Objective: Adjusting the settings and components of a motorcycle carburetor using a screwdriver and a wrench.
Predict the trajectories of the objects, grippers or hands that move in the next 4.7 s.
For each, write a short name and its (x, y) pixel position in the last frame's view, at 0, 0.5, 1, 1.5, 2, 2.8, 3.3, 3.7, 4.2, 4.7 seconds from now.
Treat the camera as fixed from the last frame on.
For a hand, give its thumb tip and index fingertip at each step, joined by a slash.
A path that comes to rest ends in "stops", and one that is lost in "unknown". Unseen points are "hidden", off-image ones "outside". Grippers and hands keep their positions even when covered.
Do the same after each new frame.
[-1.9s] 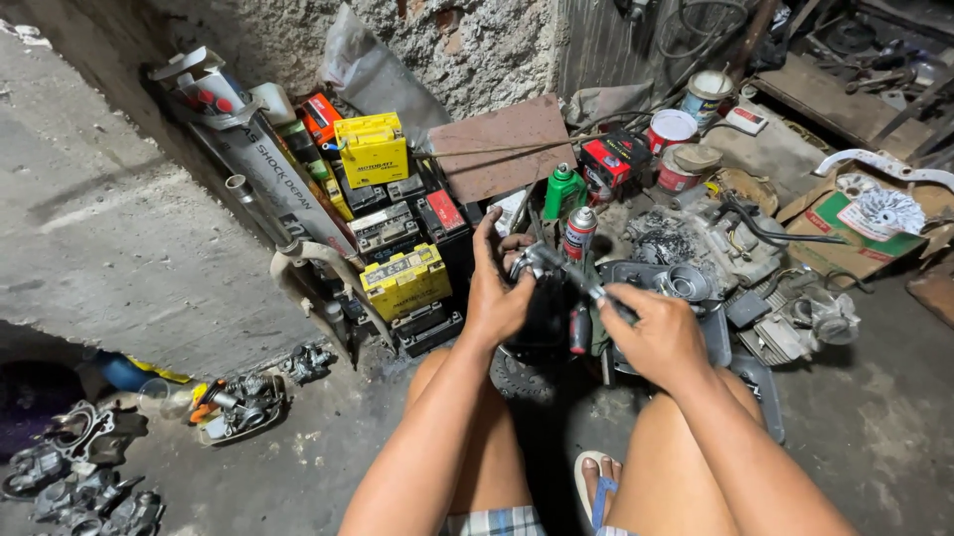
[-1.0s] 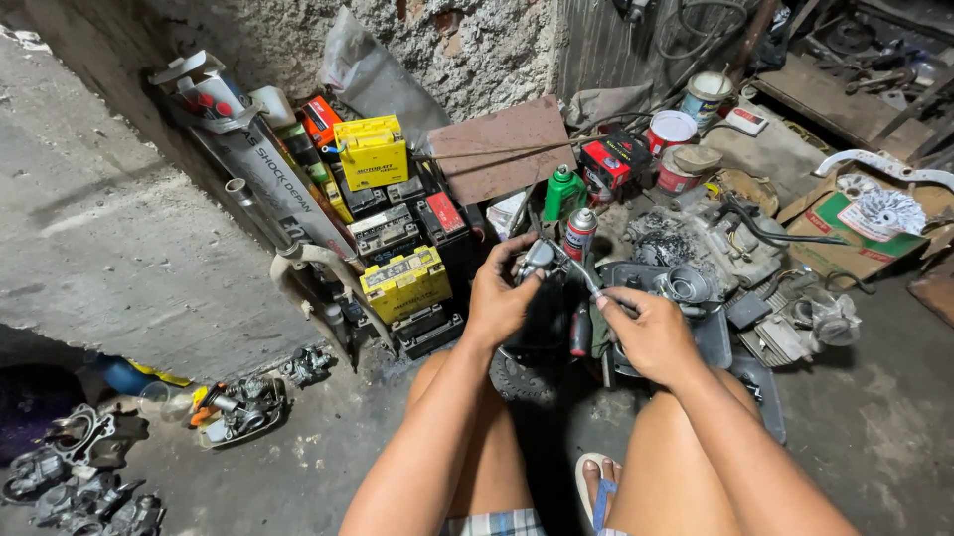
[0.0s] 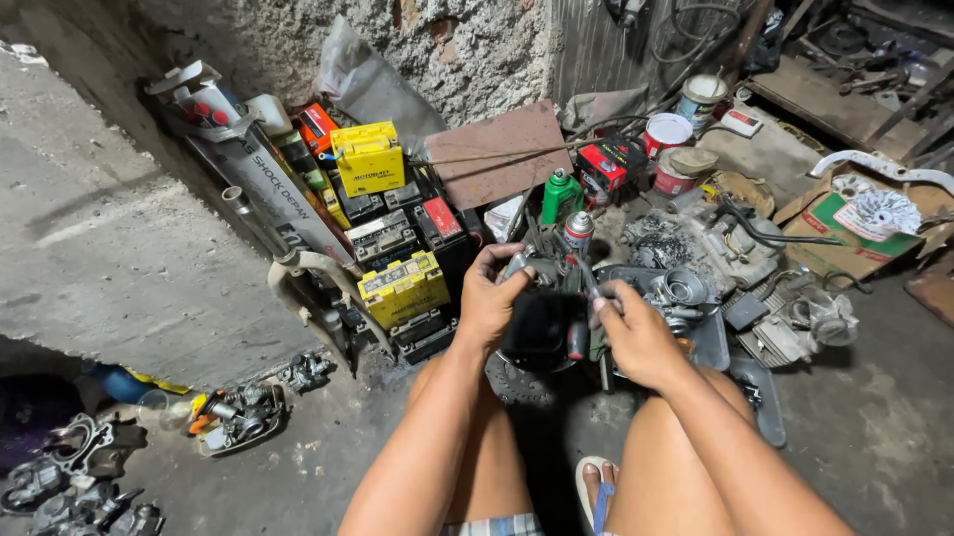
silver metal carburetor float bowl: (520, 268) (563, 280) (558, 272) (533, 264) (524, 260) (539, 275) (541, 275) (536, 274) (528, 266) (525, 274)
small brush with dark green handle: (595, 290) (598, 271) (599, 270) (588, 285) (584, 283) (587, 288) (606, 277) (584, 282) (584, 280) (590, 286)
left hand: (535, 272)/(522, 248) (554, 268)/(557, 251) (578, 290)/(549, 242) (553, 280)/(522, 243) (545, 275)/(513, 249) (563, 291)/(531, 258) (563, 291)/(530, 259) (561, 293)/(528, 263) (551, 284)/(517, 256) (550, 283)/(514, 249)
right hand: (606, 305)/(594, 301) (585, 299)/(586, 291) (599, 291)/(591, 309) (610, 301)/(608, 300) (610, 299)/(606, 301) (606, 301)/(602, 303) (615, 284)/(616, 288) (602, 294)/(606, 293) (611, 293)/(612, 291) (615, 299)/(618, 295)

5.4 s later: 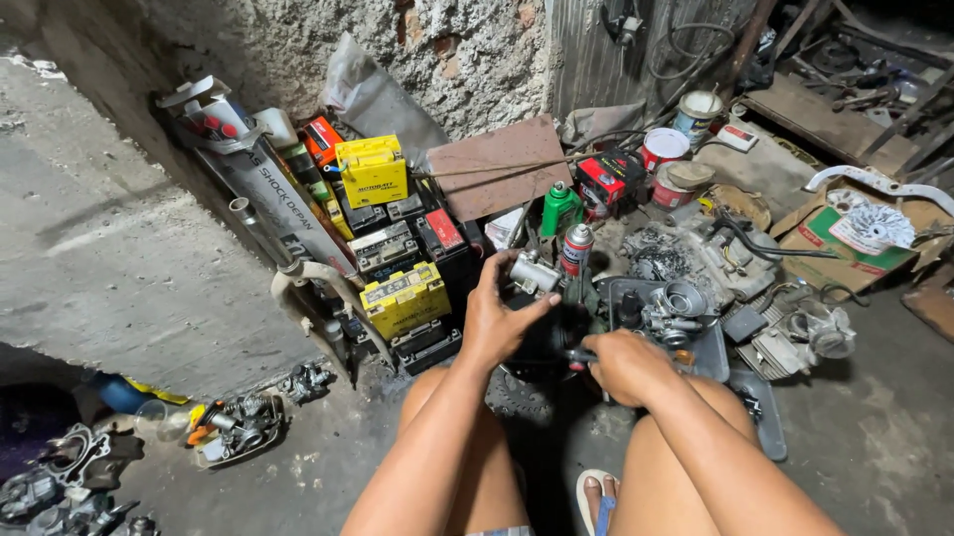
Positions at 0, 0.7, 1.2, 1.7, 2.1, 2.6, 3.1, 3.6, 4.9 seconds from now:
small brush with dark green handle: (578, 354) (589, 318) (585, 296) (584, 298) (584, 299) (587, 298) (584, 301) (585, 302) (598, 300)
left hand: (557, 298)/(518, 254) (545, 287)/(518, 263) (526, 269)/(508, 270) (516, 265)/(506, 272) stops
right hand: (595, 368)/(586, 349) (599, 335)/(605, 326) (602, 314)/(599, 307) (600, 318)/(598, 311) (599, 319)/(599, 312) (600, 319)/(602, 311) (601, 322)/(600, 313) stops

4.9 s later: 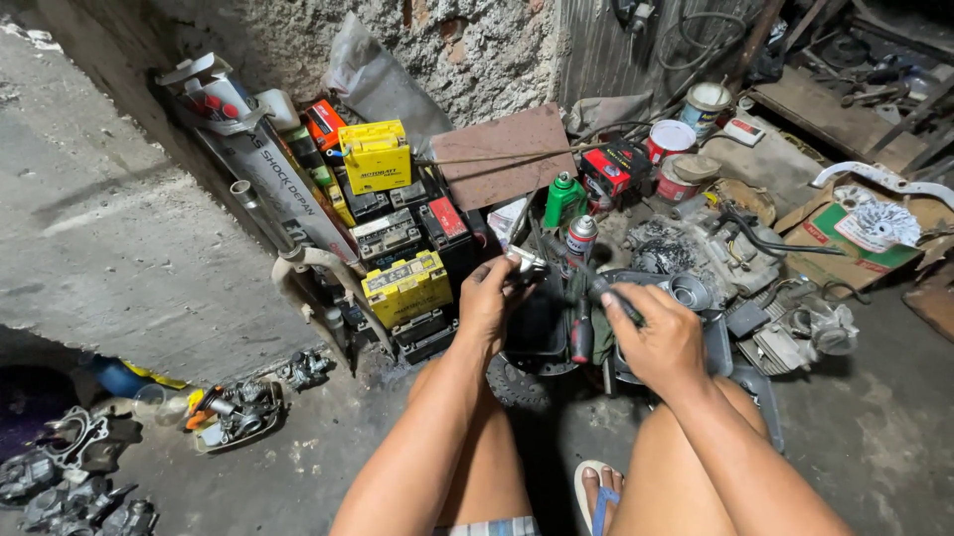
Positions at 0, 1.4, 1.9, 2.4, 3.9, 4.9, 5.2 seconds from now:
left hand: (515, 256)/(512, 263) (517, 258)/(510, 261) (516, 257)/(510, 260) (513, 253)/(509, 265) (504, 245)/(509, 269) (514, 254)/(517, 253) (518, 258)/(513, 240)

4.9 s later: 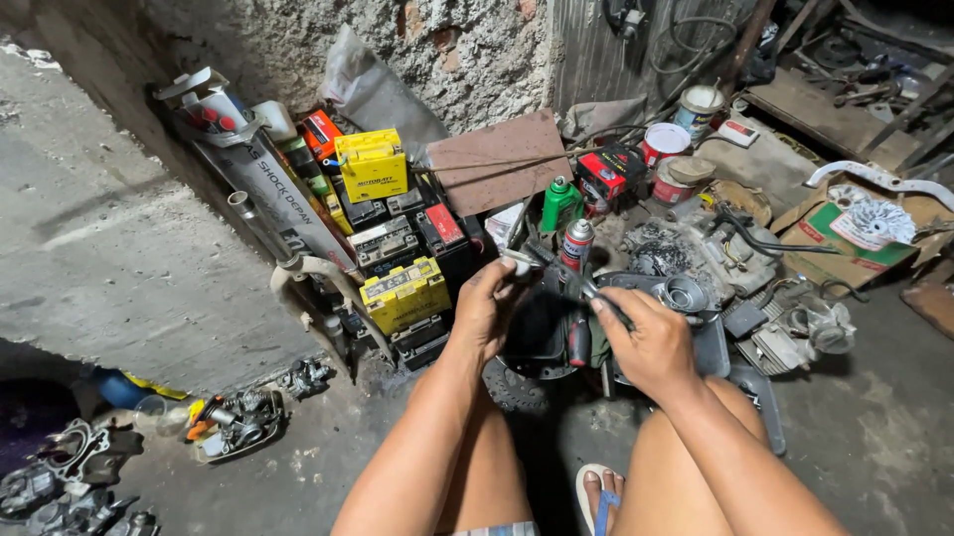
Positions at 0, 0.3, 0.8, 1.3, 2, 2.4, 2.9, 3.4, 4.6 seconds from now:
silver metal carburetor float bowl: (520, 264) (522, 263) (526, 266) (527, 267) (504, 264) (503, 269) (506, 279) (513, 279) (519, 276)
small brush with dark green handle: (590, 289) (594, 289) (602, 286) (585, 298) (582, 320) (585, 323) (588, 302) (571, 314) (584, 305)
left hand: (510, 261)/(513, 260) (514, 265)/(509, 246) (492, 267)/(507, 260) (507, 254)/(517, 239) (468, 254)/(493, 258) (464, 251)/(497, 256) (483, 252)/(501, 264) (506, 257)/(511, 262) (512, 258)/(515, 277)
right hand: (600, 305)/(594, 298) (608, 307)/(605, 299) (609, 302)/(610, 296) (602, 319)/(592, 303) (603, 344)/(600, 321) (603, 336)/(605, 319) (616, 323)/(604, 309) (598, 333)/(586, 322) (606, 327)/(595, 309)

